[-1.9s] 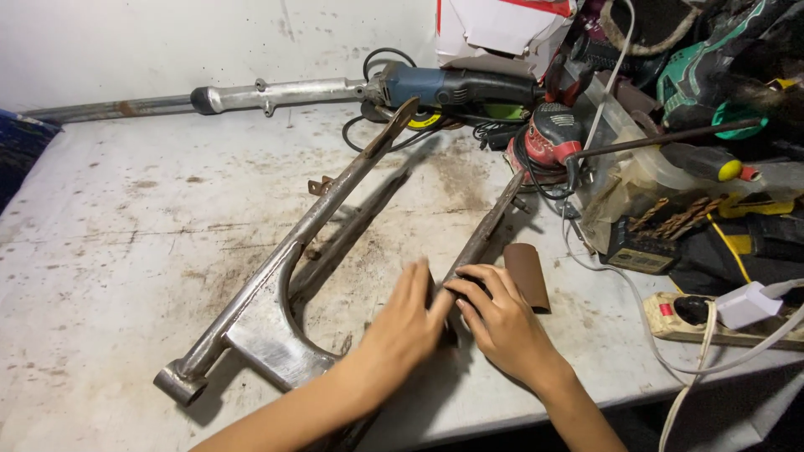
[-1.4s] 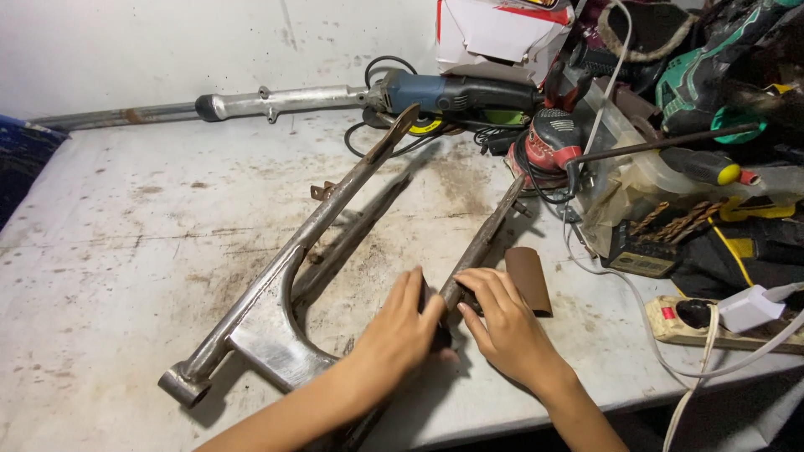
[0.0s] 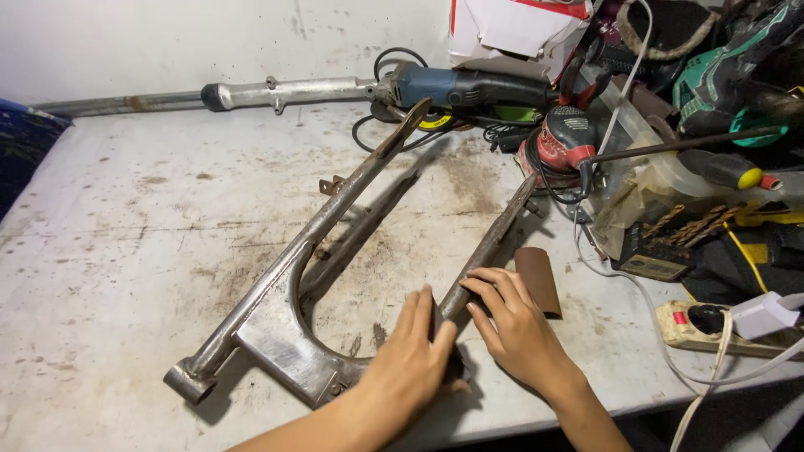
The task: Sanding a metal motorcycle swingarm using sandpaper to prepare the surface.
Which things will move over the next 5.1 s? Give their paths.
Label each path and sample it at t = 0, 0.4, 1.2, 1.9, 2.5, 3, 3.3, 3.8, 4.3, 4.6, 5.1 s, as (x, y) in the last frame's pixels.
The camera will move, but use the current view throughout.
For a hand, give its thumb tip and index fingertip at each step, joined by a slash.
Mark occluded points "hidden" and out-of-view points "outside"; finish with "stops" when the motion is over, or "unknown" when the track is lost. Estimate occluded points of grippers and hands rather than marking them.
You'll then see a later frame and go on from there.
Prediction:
folded dark brown sandpaper: (450, 357) (453, 355) (453, 350) (458, 367) (436, 315) (444, 340) (445, 346) (449, 339) (443, 314) (439, 339) (452, 361)
left hand: (470, 384)/(443, 334) (468, 381)/(443, 325) (471, 381)/(445, 322) (474, 395)/(451, 339) (454, 343)/(429, 294) (466, 371)/(443, 286) (462, 374)/(443, 282) (430, 364)/(439, 301) (450, 415)/(384, 317) (421, 388)/(362, 339) (406, 379)/(377, 350)
right hand: (470, 304)/(463, 281) (469, 305)/(462, 281) (470, 305)/(462, 281) (470, 306)/(463, 282) (471, 304)/(462, 280) (473, 304)/(467, 282) (484, 303)/(476, 284) (441, 354)/(446, 304) (462, 333)/(448, 296) (464, 349)/(443, 326) (422, 372)/(447, 327)

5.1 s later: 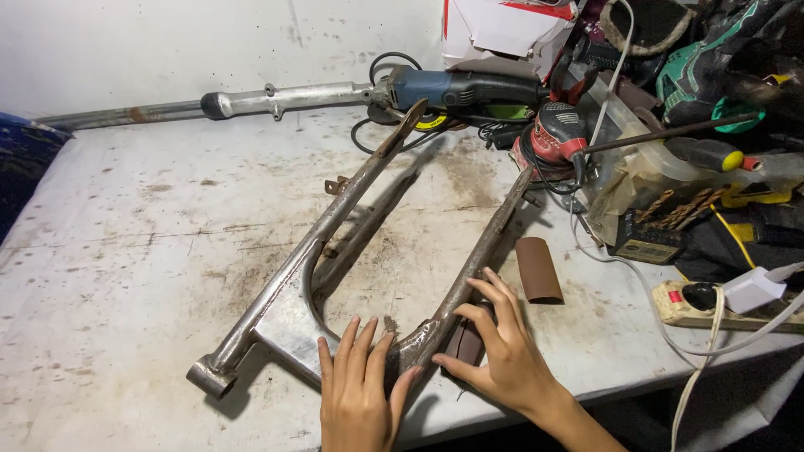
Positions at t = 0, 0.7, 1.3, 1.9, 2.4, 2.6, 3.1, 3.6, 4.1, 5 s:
folded dark brown sandpaper: (464, 345) (468, 337) (470, 327) (449, 324) (447, 324) (448, 327) (447, 326) (444, 336) (458, 308) (437, 337)
left hand: (420, 365)/(391, 338) (418, 375)/(401, 344) (416, 373)/(402, 344) (416, 371)/(400, 345) (415, 372)/(401, 344) (414, 372)/(400, 346) (416, 374)/(401, 345) (414, 374)/(399, 344) (410, 374)/(396, 343) (367, 376)/(360, 320)
right hand: (435, 357)/(457, 313) (453, 379)/(476, 320) (446, 372)/(461, 314) (429, 371)/(439, 312) (424, 373)/(437, 311) (422, 371)/(442, 311) (423, 371)/(435, 315) (421, 377)/(431, 325) (431, 341)/(451, 298) (410, 386)/(425, 323)

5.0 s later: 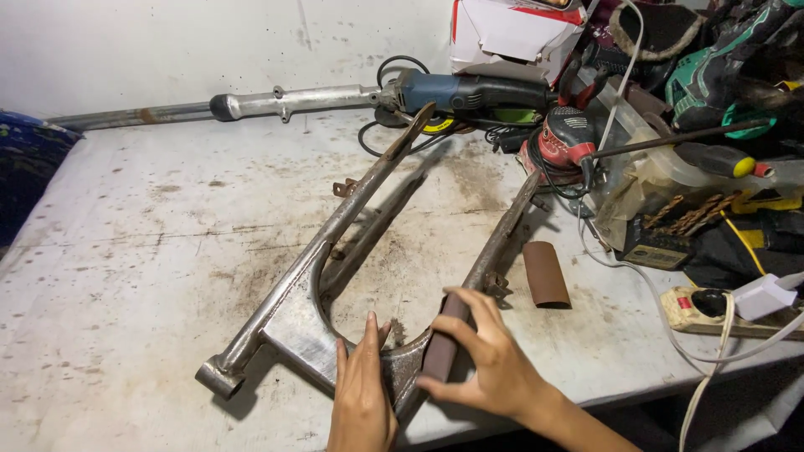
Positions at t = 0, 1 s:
folded dark brown sandpaper: (445, 339) (454, 318)
right hand: (417, 388)/(433, 324) (426, 358)/(444, 301)

